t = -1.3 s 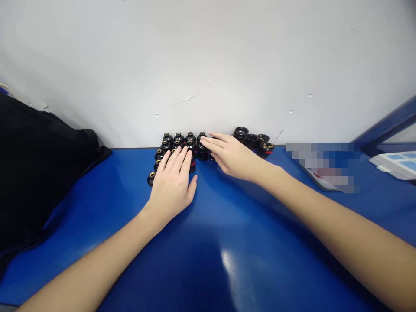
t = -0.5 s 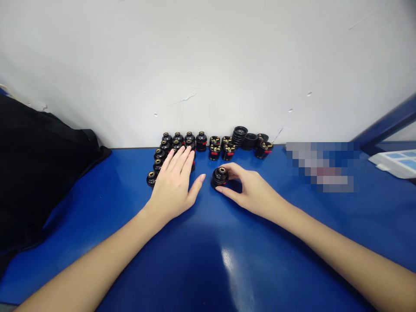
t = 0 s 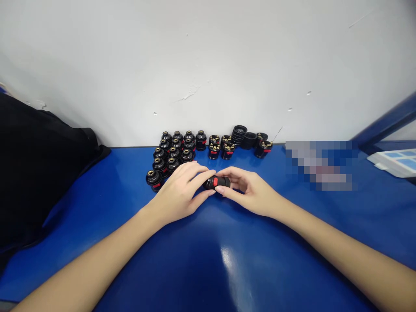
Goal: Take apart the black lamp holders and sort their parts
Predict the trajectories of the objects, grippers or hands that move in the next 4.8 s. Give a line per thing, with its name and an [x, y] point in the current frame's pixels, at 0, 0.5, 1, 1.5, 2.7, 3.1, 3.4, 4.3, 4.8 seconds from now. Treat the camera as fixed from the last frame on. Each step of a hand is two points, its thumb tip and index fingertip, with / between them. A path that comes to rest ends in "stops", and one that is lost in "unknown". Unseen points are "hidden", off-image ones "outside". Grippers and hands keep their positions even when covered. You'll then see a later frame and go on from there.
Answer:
left hand: [212, 190]/[216, 171] [213, 193]/[215, 181] [212, 195]/[213, 187] [214, 194]/[213, 187] [212, 193]/[213, 184] stops

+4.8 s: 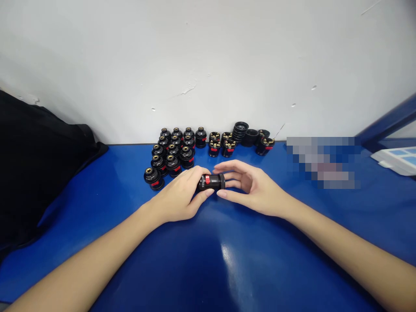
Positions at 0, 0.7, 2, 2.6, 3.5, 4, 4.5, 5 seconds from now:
black threaded shade ring: [222, 181] [222, 182] [222, 179] [222, 178] [246, 142] [254, 130] stops
right hand: [219, 192]/[216, 174] [220, 186]/[217, 174] [220, 183]/[217, 177] [220, 182]/[216, 174] [243, 154]/[240, 136] [256, 134]/[253, 135] [254, 134]/[250, 133] [214, 182]/[213, 187]

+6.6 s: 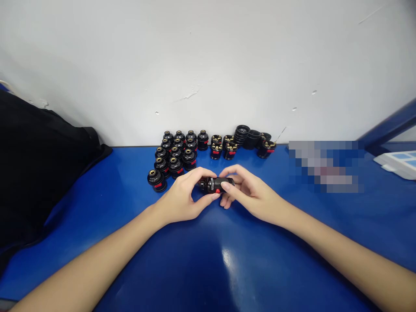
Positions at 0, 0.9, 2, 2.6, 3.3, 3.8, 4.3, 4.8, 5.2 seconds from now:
black lamp holder body with red switch: [220, 184] [233, 172] [243, 155] [241, 151] stops
black domed lamp holder cap: [204, 185] [205, 178] [209, 180] [212, 180] [219, 176] [246, 124] stops
left hand: [218, 196]/[218, 181] [215, 187]/[211, 168] [214, 189]/[212, 170] [215, 191]/[214, 168] [216, 189]/[215, 161] [199, 176]/[201, 153] [198, 175]/[198, 152] stops
right hand: [223, 185]/[221, 178] [231, 179]/[235, 160] [249, 162]/[242, 152] [247, 165]/[241, 146] [230, 184]/[218, 185] [250, 131]/[240, 131] [249, 133]/[242, 130] [213, 143]/[200, 135] [213, 146]/[201, 140]

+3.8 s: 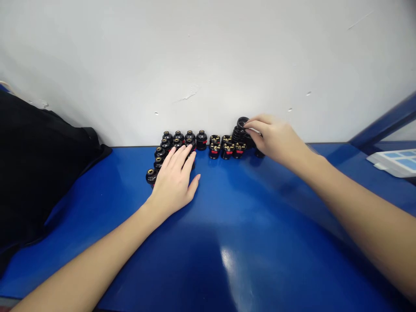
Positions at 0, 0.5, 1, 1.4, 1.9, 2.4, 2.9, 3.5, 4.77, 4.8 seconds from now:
black lamp holder body with red switch: [202, 140] [202, 140] [201, 141] [202, 147] [210, 176] [210, 178] stops
left hand: [198, 175]/[199, 152] [197, 174]/[196, 152] [196, 174]/[197, 152] [195, 174]/[194, 151] [190, 175]/[195, 152] [203, 184]/[219, 172] [211, 187]/[213, 176] [211, 185]/[212, 180] [210, 189]/[213, 177] [210, 189]/[213, 177]
right hand: [247, 131]/[238, 131] [246, 133]/[239, 130] [212, 142]/[199, 135] [212, 145]/[199, 140] [215, 178]/[207, 170] [212, 185]/[209, 177] [213, 184]/[212, 176] [216, 186]/[216, 180] [218, 197]/[213, 169] [218, 196]/[213, 169]

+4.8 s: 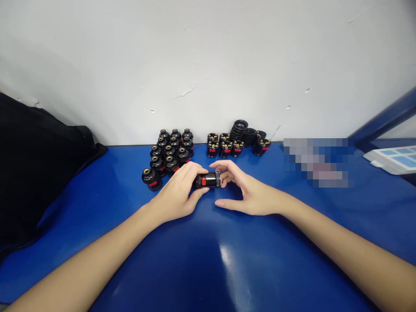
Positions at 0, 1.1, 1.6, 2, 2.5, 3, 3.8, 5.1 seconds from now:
black threaded shade ring: [218, 179] [218, 179] [219, 180] [219, 180] [218, 182] [219, 180] [219, 177] [228, 161]
right hand: [215, 196]/[210, 168] [216, 189]/[212, 170] [216, 192]/[214, 176] [214, 188]/[212, 173] [217, 182]/[214, 173] [217, 178]/[215, 172] [215, 185]/[214, 171] [224, 172]/[225, 156]

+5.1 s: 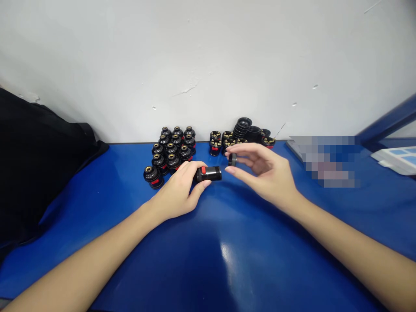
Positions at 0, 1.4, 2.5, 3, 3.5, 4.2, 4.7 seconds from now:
black lamp holder body with red switch: [209, 174] [217, 175] [220, 178] [219, 178] [222, 178] [229, 181] [242, 176]
black threaded shade ring: [232, 159] [257, 125] [260, 125] stops
left hand: [207, 181]/[209, 171] [214, 186]/[207, 169] [218, 184]/[211, 178] [215, 180]/[211, 176] [218, 186]/[215, 176] stops
right hand: [228, 170]/[229, 154] [255, 127]/[254, 128] [221, 182]/[220, 177] [223, 191]/[225, 197] [224, 182]/[223, 178] [225, 189]/[229, 170] [234, 181]/[239, 157]

